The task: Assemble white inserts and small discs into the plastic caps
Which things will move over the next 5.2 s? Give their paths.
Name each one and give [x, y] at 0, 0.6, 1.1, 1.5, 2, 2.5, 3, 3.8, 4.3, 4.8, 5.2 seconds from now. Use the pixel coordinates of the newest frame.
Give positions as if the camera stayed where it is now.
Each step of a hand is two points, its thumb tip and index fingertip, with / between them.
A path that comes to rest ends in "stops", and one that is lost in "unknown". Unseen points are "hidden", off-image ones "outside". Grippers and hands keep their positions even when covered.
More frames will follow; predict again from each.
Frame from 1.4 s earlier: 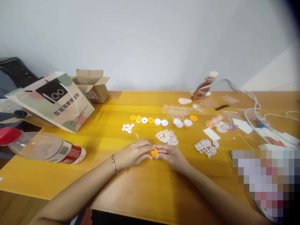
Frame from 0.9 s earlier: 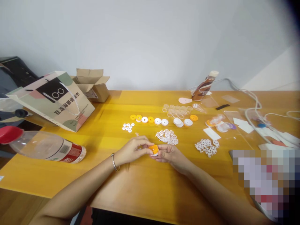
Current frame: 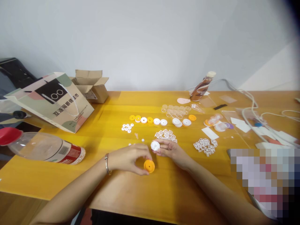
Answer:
orange plastic cap: [149, 166] [151, 173] stops
round white plastic base: [155, 146] [156, 149] [156, 149] [156, 148] [156, 148] [155, 148] [154, 150] [154, 153] [154, 153] [154, 153] [157, 144]
left hand: [148, 174]/[152, 162] [149, 146]/[152, 144] [153, 148]/[154, 146] [154, 149]/[154, 146] [153, 148]/[154, 148] [152, 148]/[151, 147] [153, 146]/[153, 145] [150, 152]/[154, 151] [147, 154]/[154, 152] [147, 154]/[154, 151] [153, 180]/[154, 164]
right hand: [158, 149]/[154, 142] [158, 150]/[152, 143] [157, 146]/[155, 146] [157, 145]/[157, 145] [156, 145]/[157, 146] [156, 147]/[156, 147] [157, 146]/[152, 145] [155, 152]/[152, 149] [155, 153]/[151, 149] [155, 153]/[151, 149] [159, 145]/[156, 139]

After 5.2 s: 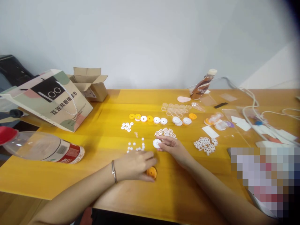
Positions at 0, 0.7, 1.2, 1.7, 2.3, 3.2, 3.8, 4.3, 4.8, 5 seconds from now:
orange plastic cap: [151, 173] [150, 141] [152, 145] [151, 145] [152, 147] [154, 160] [160, 166] stops
round white plastic base: [157, 143] [157, 141] [157, 144] [155, 145] [154, 149] hidden hidden hidden hidden hidden
white patterned insert: hidden hidden hidden hidden hidden hidden [195, 142] [171, 143] [158, 144] [158, 143]
left hand: [153, 179]/[154, 163] [150, 146]/[151, 137] [153, 150]/[156, 139] [152, 150]/[154, 140] [150, 150]/[154, 142] [153, 163]/[159, 157] [158, 170]/[164, 161] [153, 142]/[160, 137] [154, 137]/[157, 135] [153, 137]/[155, 136]
right hand: [159, 144]/[156, 137] [159, 144]/[157, 136] [156, 148]/[153, 138] [156, 149]/[153, 138] [155, 151]/[151, 141] [180, 138]/[183, 137] [195, 144]/[198, 143] [172, 139]/[177, 139] [157, 145]/[161, 145] [158, 145]/[161, 144]

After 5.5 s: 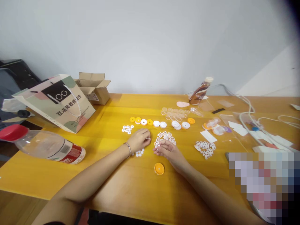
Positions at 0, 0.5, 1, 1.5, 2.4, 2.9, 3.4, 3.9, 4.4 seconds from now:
white patterned insert: [157, 144] [160, 142] [158, 142] [156, 146] [155, 146] [157, 145] [156, 145] [165, 139] [163, 140]
small patterned white disc: [149, 139] [150, 134] [151, 136] [155, 144] [155, 145] [157, 144] [156, 144] hidden hidden
left hand: [151, 139]/[149, 140] [151, 136]/[153, 131] [153, 139]/[154, 135] [154, 145]/[161, 144] [154, 145]/[160, 145] [156, 144]/[156, 143] [156, 144]/[156, 143] [154, 140]/[160, 136] [157, 146]/[154, 144]
right hand: [158, 147]/[160, 146] [161, 145]/[159, 142] [160, 145]/[160, 143] [159, 147]/[154, 146] [158, 148]/[155, 146] [159, 146]/[157, 146] [159, 146]/[159, 148] [166, 141]/[168, 137] [163, 142]/[165, 138]

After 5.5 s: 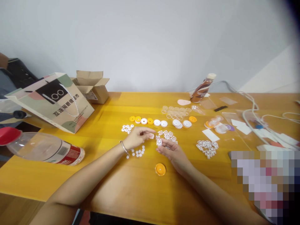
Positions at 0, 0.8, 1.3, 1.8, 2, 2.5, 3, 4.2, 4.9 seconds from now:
orange plastic cap: [160, 169] [160, 169] [160, 169] [160, 169] [160, 169] [160, 169] [160, 169] [160, 169] [158, 150]
white patterned insert: [159, 142] [158, 142] [159, 142] [159, 142] [159, 142] [159, 142] [159, 142] [154, 136] [158, 146]
small patterned white disc: [152, 136] [156, 137] [158, 140] [158, 141] [159, 142] [159, 141] [159, 141] hidden hidden
left hand: [152, 135]/[155, 133] [155, 139]/[157, 136] [157, 141]/[160, 138] [156, 142]/[162, 140] [157, 143]/[162, 140] [157, 142]/[162, 140] [160, 141]/[160, 140] [154, 136]/[155, 134] [157, 147]/[160, 147]
right hand: [160, 148]/[160, 140] [161, 148]/[159, 137] [159, 148]/[158, 140] [159, 148]/[159, 140] [159, 148]/[159, 140] [160, 146]/[160, 141] [161, 145]/[160, 141] [166, 179]/[163, 164] [158, 154]/[159, 150]

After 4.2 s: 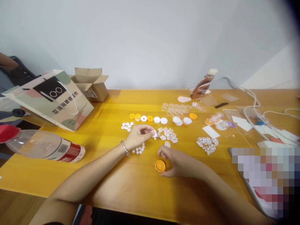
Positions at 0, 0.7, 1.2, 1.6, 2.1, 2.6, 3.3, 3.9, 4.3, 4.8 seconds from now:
orange plastic cap: [160, 166] [158, 147] [159, 147] [158, 147] [158, 144] [158, 143] [159, 141] [161, 142] [161, 142] [158, 146]
white patterned insert: [154, 133] [158, 143] [159, 144] [158, 145] [158, 142] [158, 141] stops
clear plastic dome cap: hidden hidden hidden hidden [167, 105] [167, 106] [157, 131] [158, 135] [157, 138] [158, 139]
left hand: [154, 133]/[155, 132] [157, 144]/[160, 144] [157, 146]/[160, 148] [157, 145]/[159, 147] [161, 118]/[161, 118] [167, 108]/[167, 104] [154, 134]/[156, 125] [159, 140]/[159, 131] [159, 144]/[156, 137] [159, 140]/[161, 133]
right hand: [166, 175]/[163, 160] [158, 151]/[159, 147] [158, 151]/[159, 147] [158, 150]/[157, 145] [157, 150]/[158, 142] [159, 150]/[158, 140] [159, 145]/[157, 138] [159, 145]/[156, 138] [159, 147]/[157, 139] [159, 147]/[156, 147]

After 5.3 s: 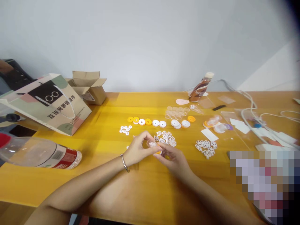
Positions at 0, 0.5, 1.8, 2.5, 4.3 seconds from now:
left hand: [159, 149]/[155, 141] [156, 145]/[157, 139] [151, 147]/[162, 141] [153, 144]/[155, 140] [167, 223]/[176, 181]

